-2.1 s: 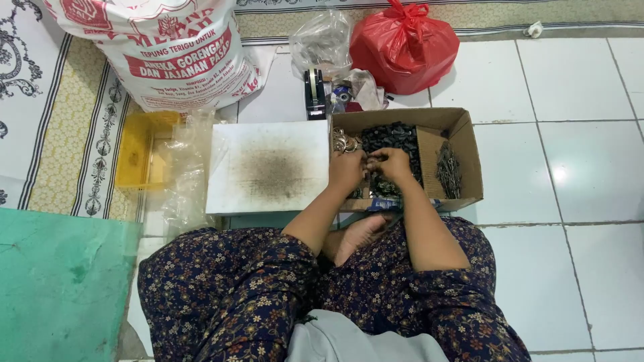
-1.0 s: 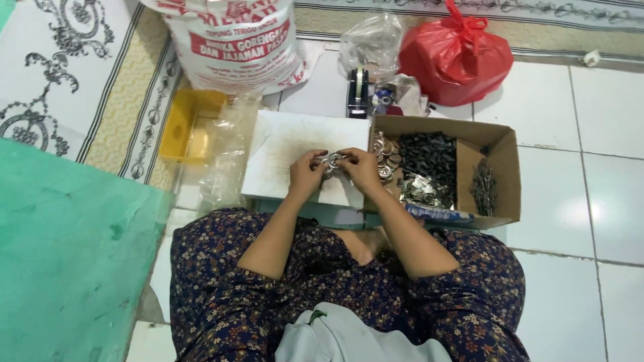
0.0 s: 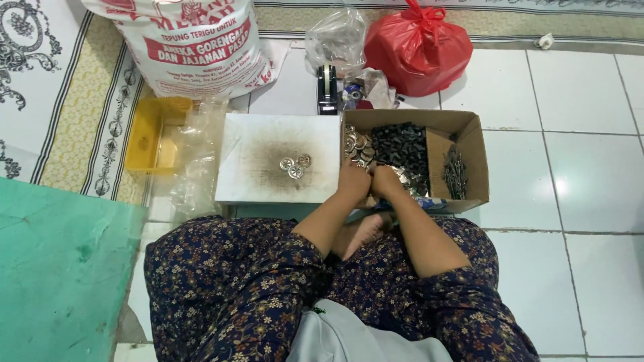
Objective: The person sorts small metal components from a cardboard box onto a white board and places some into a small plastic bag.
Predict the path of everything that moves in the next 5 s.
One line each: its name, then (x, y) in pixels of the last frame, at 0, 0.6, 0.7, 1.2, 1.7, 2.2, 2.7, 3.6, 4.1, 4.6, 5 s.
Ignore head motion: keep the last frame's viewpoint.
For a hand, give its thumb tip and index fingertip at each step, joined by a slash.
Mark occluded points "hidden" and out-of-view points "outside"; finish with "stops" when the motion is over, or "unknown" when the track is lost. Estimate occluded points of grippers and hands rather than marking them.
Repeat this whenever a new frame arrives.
bunch of round metal discs: hidden hidden hidden (376, 164) (369, 159) (369, 156) (308, 164) (293, 166) stops
left hand: (360, 177)/(361, 182) (358, 179)/(359, 182) (357, 180)/(360, 183) (367, 171)/(371, 159) (368, 167)/(363, 156) (365, 162)/(359, 154) (306, 168)/(298, 160) (295, 155)/(286, 148) (364, 178)/(366, 178) (364, 175)/(362, 174) (365, 176)/(366, 178)
right hand: (372, 182)/(370, 177) (365, 194)/(368, 188) (366, 192)/(366, 184) (383, 165)/(384, 164) (376, 163)/(377, 158) (373, 160)/(378, 150) (318, 166)/(321, 149) (352, 157)/(352, 145) (380, 184)/(375, 178) stops

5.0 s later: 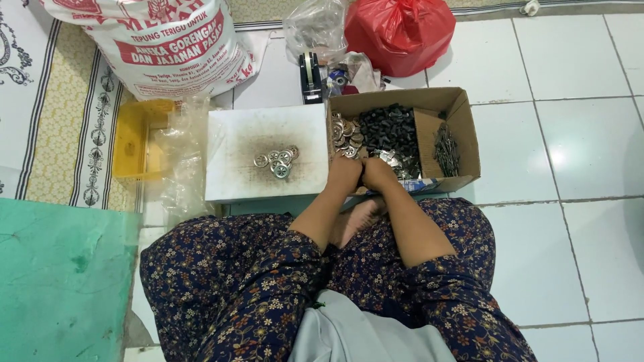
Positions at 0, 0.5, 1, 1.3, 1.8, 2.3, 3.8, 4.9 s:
bunch of round metal discs: hidden (365, 155) (365, 148) (364, 148) (364, 148) (346, 147) (262, 166) (272, 160)
left hand: (352, 167)/(354, 169) (358, 159)/(358, 143) (361, 150)/(353, 146) (361, 152)/(352, 147) (359, 149)/(352, 146) (341, 149)/(334, 147) (307, 152)/(304, 145) (346, 156)/(347, 156)
right hand: (366, 175)/(362, 171) (367, 156)/(368, 150) (373, 147)/(374, 141) (372, 146)/(373, 141) (373, 145)/(372, 142) (355, 146)/(355, 141) (356, 142)/(356, 132) (356, 158)/(354, 154)

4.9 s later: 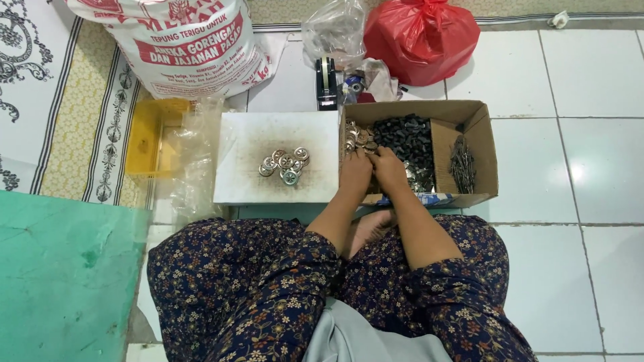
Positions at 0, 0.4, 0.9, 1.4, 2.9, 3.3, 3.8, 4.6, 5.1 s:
bunch of round metal discs: hidden (373, 152) (370, 154) (352, 153) (289, 161) (289, 161) (289, 161) (289, 161) hidden
left hand: (362, 163)/(362, 163) (371, 158)/(368, 157) (368, 162)/(358, 153) (350, 159)/(340, 153) (369, 171)/(371, 166) (360, 178)/(359, 177) (362, 172)/(364, 173) (363, 168)/(365, 163) (368, 168)/(369, 164)
right hand: (372, 165)/(370, 161) (379, 157)/(377, 152) (382, 153)/(382, 148) (365, 155)/(365, 148) (380, 173)/(380, 164) (368, 180)/(368, 171) (368, 176)/(371, 172) (370, 175)/(371, 170) (377, 167)/(377, 156)

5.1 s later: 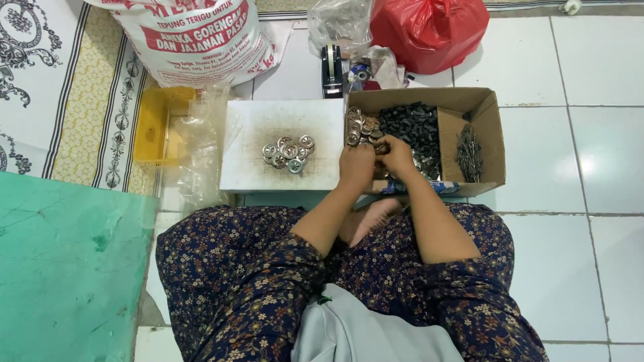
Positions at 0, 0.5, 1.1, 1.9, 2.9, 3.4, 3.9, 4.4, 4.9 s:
bunch of round metal discs: (379, 147) (369, 150) (327, 147) (278, 147) (287, 148) hidden hidden hidden hidden
left hand: (366, 158)/(367, 154) (362, 150)/(353, 140) (319, 150)/(311, 138) (272, 144)/(262, 132) (362, 156)/(364, 161) (369, 154)/(365, 148) (373, 150)/(367, 137) (371, 147)/(362, 142) (365, 148)/(358, 144)
right hand: (376, 157)/(376, 147) (376, 148)/(378, 139) (330, 152)/(335, 141) (340, 132)/(344, 116) (373, 162)/(370, 156) (375, 155)/(376, 147) (384, 145)/(385, 135) (381, 136)/(380, 140) (380, 137)/(382, 142)

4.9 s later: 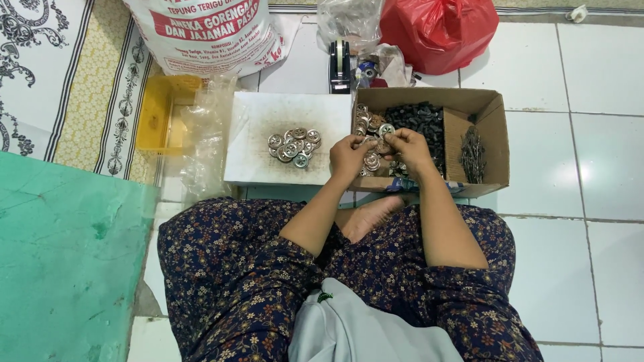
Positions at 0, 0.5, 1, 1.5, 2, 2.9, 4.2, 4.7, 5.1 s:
bunch of round metal discs: (380, 137) (381, 137) (383, 138) (378, 134) (317, 138) (296, 129) (302, 128) stops
left hand: (371, 146)/(364, 142) (372, 148)/(365, 141) (374, 147)/(369, 144) (372, 147)/(365, 143) (320, 153)/(314, 142) (325, 141)/(324, 127) (369, 157)/(370, 162) (372, 150)/(372, 137) (377, 146)/(374, 142)
right hand: (386, 135)/(388, 141) (385, 138)/(389, 134) (385, 140)/(387, 138) (379, 139)/(382, 135) (323, 145)/(327, 140) (385, 137)/(381, 123) (381, 167)/(382, 164) (392, 148)/(391, 140) (384, 145)/(388, 142)

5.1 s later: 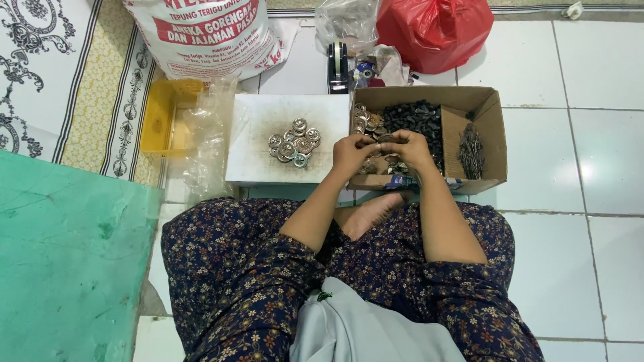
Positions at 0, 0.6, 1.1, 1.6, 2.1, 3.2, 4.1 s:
bunch of round metal discs: (379, 143) (376, 137) (377, 138) (370, 138) (339, 140) (296, 140) (296, 140)
left hand: (375, 147)/(371, 144) (372, 146)/(366, 141) (372, 143)/(368, 138) (367, 142)/(362, 138) (330, 141)/(333, 135) (371, 159)/(376, 158) (370, 158)/(371, 157)
right hand: (382, 146)/(386, 143) (385, 138)/(388, 134) (383, 137)/(384, 127) (370, 146)/(375, 128) (343, 147)/(343, 130) (379, 166)/(379, 150) (377, 165)/(377, 155)

